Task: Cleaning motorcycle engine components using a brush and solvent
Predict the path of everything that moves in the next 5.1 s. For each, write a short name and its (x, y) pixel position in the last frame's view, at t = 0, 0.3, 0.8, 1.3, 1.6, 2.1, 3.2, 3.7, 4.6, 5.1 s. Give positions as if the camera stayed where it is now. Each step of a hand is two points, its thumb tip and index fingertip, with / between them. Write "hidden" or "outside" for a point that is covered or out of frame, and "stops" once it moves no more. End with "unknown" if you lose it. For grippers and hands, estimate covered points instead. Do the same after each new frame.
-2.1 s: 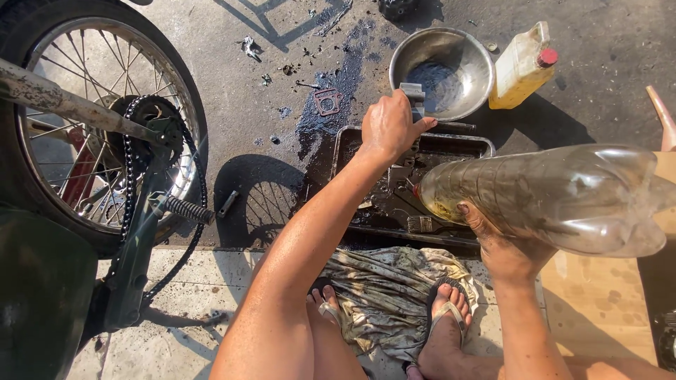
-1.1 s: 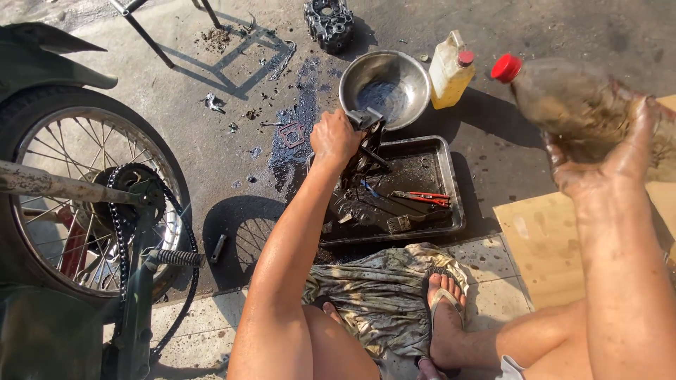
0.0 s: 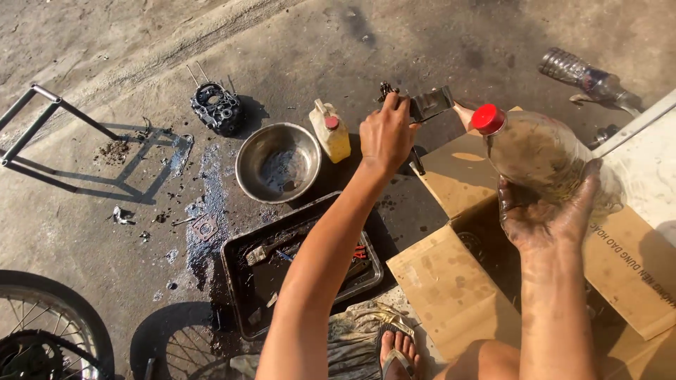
clear plastic bottle with red cap: (544, 158) (562, 163) (541, 163) (452, 156) (303, 178) (191, 333) (189, 355) (194, 355) (193, 355) (182, 353)
grey metal crankcase half with shaft: (417, 109) (449, 153) (432, 172) (452, 166) (464, 161) stops
left hand: (411, 125)/(401, 107) (452, 147)/(454, 139) (468, 187)/(464, 168) (435, 213)/(420, 135) (326, 210)/(286, 137) (219, 334)/(207, 292) (213, 338)/(212, 308) (221, 339)/(216, 306) (219, 338)/(216, 308) (207, 333)/(202, 305)
right hand: (595, 162)/(546, 157) (612, 166)/(559, 163) (596, 162)/(543, 169) (465, 151)/(443, 167) (337, 181)/(336, 194) (280, 257)/(278, 258) (242, 278)/(255, 284) (263, 242)/(242, 259) (244, 255)/(244, 277) (238, 284)/(259, 289)

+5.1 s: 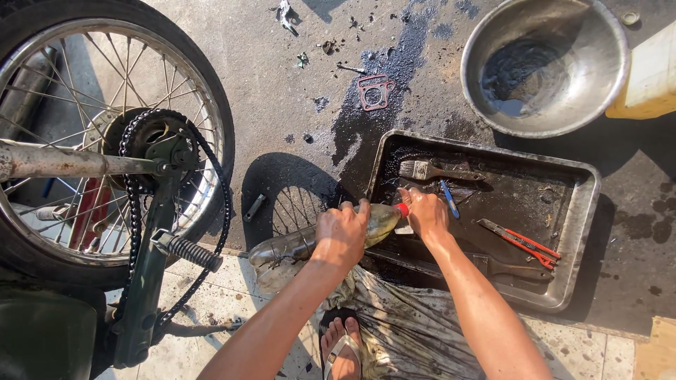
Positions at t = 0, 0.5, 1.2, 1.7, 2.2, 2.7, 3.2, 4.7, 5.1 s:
clear plastic bottle with red cap: (320, 241) (316, 242) (323, 246) (329, 255) (310, 244) (426, 248) (609, 333) outside outside
left hand: (352, 237)/(358, 202) (344, 243)/(354, 197) (357, 249)/(363, 211) (359, 254)/(373, 219) (344, 247)/(343, 203) (430, 186)/(413, 181) (420, 183)/(452, 191) (454, 184)/(463, 178) (448, 219)/(441, 213)
right hand: (396, 193)/(409, 209) (405, 203)/(397, 207) (415, 174)/(407, 180) (417, 175)/(409, 169) (397, 201)/(388, 199) (413, 234)/(431, 202) (575, 355)/(536, 257) outside/(629, 252) (656, 349)/(599, 255)

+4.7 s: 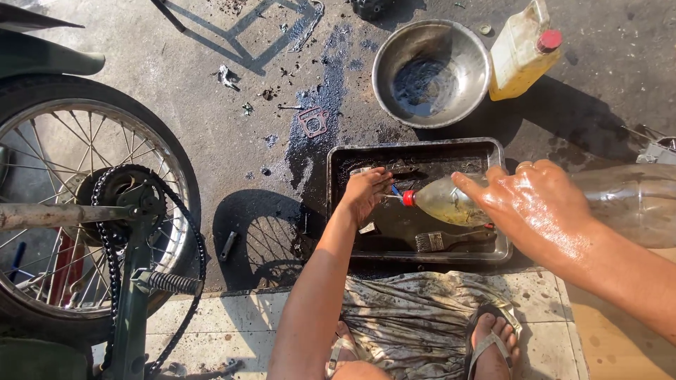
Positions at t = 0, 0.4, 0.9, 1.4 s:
clear plastic bottle with red cap: (549, 205) (524, 211) (503, 210) (508, 201)
left hand: (377, 174)/(384, 169) (386, 207)/(380, 204) (379, 202)/(377, 207) (352, 164)/(386, 172)
right hand: (506, 198)/(465, 171) (509, 233)/(458, 182) (503, 214)/(449, 184) (508, 199)/(459, 170)

